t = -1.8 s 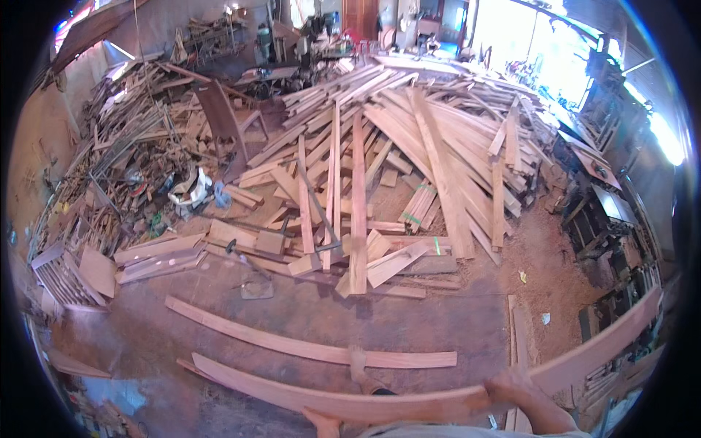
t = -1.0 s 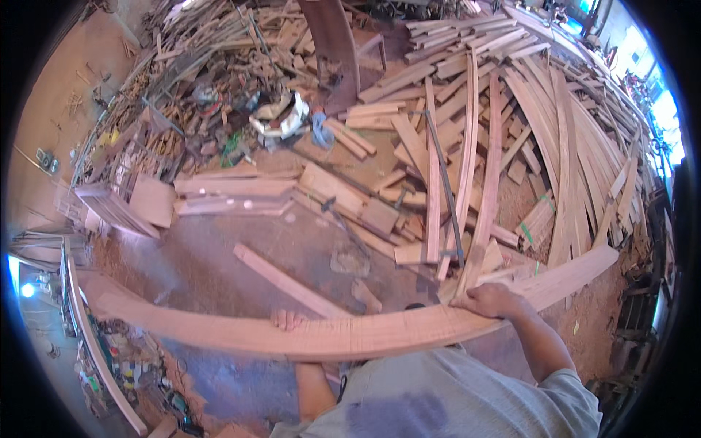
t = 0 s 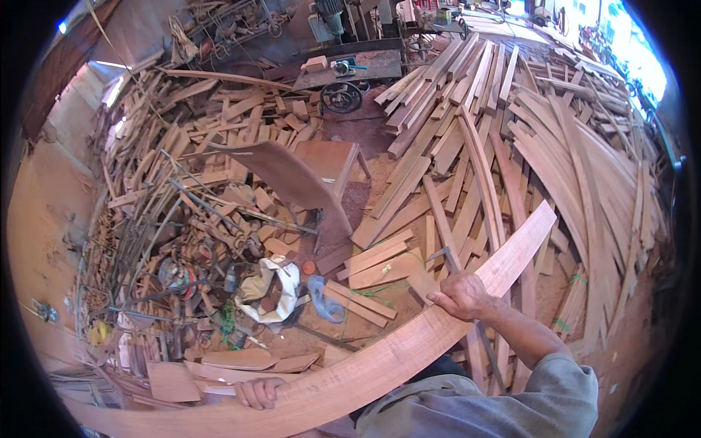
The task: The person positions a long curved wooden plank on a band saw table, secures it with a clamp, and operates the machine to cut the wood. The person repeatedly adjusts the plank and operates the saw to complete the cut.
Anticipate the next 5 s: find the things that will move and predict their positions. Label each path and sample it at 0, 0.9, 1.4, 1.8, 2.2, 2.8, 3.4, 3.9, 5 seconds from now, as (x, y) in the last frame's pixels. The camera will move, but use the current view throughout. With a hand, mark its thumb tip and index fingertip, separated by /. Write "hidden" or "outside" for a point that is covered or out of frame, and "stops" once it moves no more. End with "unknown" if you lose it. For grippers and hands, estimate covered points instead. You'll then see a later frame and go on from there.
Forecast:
long wooden plank: (367, 372) (302, 144) (338, 102) (349, 89) (335, 75) (291, 67) (289, 70) (288, 70) (327, 66)
left hand: (235, 398)/(248, 405) (247, 104)/(260, 111) (309, 73)/(322, 72) (327, 65)/(337, 61) (325, 52)/(331, 51) (305, 60)/(310, 56) (310, 64)/(315, 58) (312, 68)/(317, 61) (330, 60)/(333, 58)
right hand: (433, 297)/(450, 297) (464, 139)/(467, 155) (477, 106)/(480, 117) (474, 89)/(480, 100) (451, 69)/(456, 80) (342, 53)/(345, 52) (311, 68)/(320, 72) (356, 72)/(358, 72) (380, 60)/(385, 57)

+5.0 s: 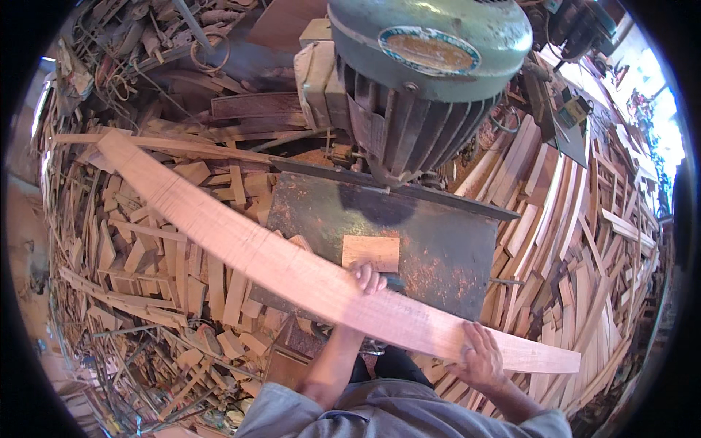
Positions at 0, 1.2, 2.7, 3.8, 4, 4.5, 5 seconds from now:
long wooden plank: (334, 296) (350, 202) (369, 186) (377, 188) stops
thick stepped wooden block: (296, 241) (296, 241) (296, 241) (315, 221) (323, 212) (354, 211) (377, 216)
left hand: (345, 271)/(354, 277) (337, 187)/(348, 199) (292, 168)/(297, 181) (295, 224)/(271, 212) (302, 216)/(294, 211) (332, 221)/(322, 215) (332, 234)/(320, 225)
right hand: (455, 362)/(469, 352) (493, 258)/(493, 255) (477, 221)/(487, 213) (374, 257)/(376, 247) (376, 260)/(373, 253) (384, 249)/(395, 236) (426, 269)/(435, 262)

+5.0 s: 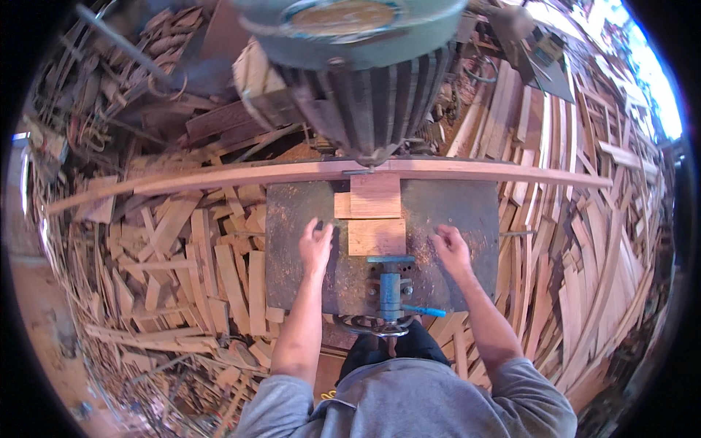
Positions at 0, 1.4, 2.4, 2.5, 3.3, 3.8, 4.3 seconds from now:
long wooden plank: (375, 169) (364, 172) (358, 167) (358, 167) (358, 167) (349, 164) (345, 155)
left hand: (331, 224)/(318, 219) (331, 212)/(326, 203) (277, 246)/(277, 239) (267, 253)/(268, 246) (336, 268)/(331, 252) (293, 144)/(275, 176) (231, 320)/(244, 317)
right hand: (433, 238)/(441, 229) (536, 168)/(518, 170) (473, 296)/(456, 299) (469, 298)/(450, 313) (347, 318)/(364, 321) (394, 302)/(407, 315) (325, 313)/(345, 312)

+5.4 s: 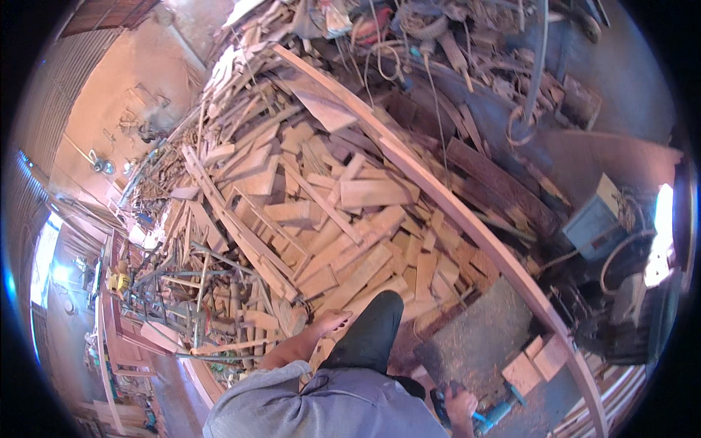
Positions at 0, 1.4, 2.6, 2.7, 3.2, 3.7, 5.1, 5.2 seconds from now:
long wooden plank: (526, 287) (468, 248) (561, 322) stops
blue clamp lever: (482, 418) hidden (465, 412) (474, 411) stops
left hand: (352, 313)/(349, 317) (404, 133)/(398, 133) (425, 338)/(426, 319) (440, 337)/(441, 320) (628, 211)/(623, 199) (651, 185)/(645, 177) (469, 334)/(486, 333) (522, 295)/(540, 298)
right hand: (447, 389)/(455, 395) (481, 250)/(493, 253) (442, 421)/(454, 425) (435, 395)/(446, 397) (441, 380)/(448, 383) (441, 390)/(438, 392) (451, 376)/(457, 382) (448, 378)/(453, 383)

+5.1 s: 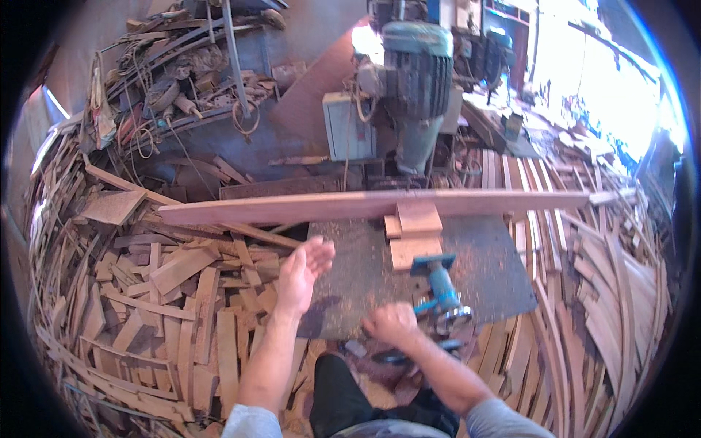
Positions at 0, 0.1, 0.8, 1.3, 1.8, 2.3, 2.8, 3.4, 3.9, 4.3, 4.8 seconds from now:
left hand: (300, 246)/(320, 237) (301, 170)/(322, 165) (309, 57)/(317, 58) (277, 74)/(292, 76) (327, 380)/(329, 377) (354, 391)/(349, 378) (388, 365)/(380, 347) (386, 355)/(384, 356) stops
right hand: (363, 323)/(379, 323) (363, 328)/(377, 328) (348, 349)/(356, 351) (349, 344)/(356, 341) (375, 432)/(382, 424) (423, 399)/(429, 393) (450, 354)/(457, 342) (448, 357)/(448, 354) stops

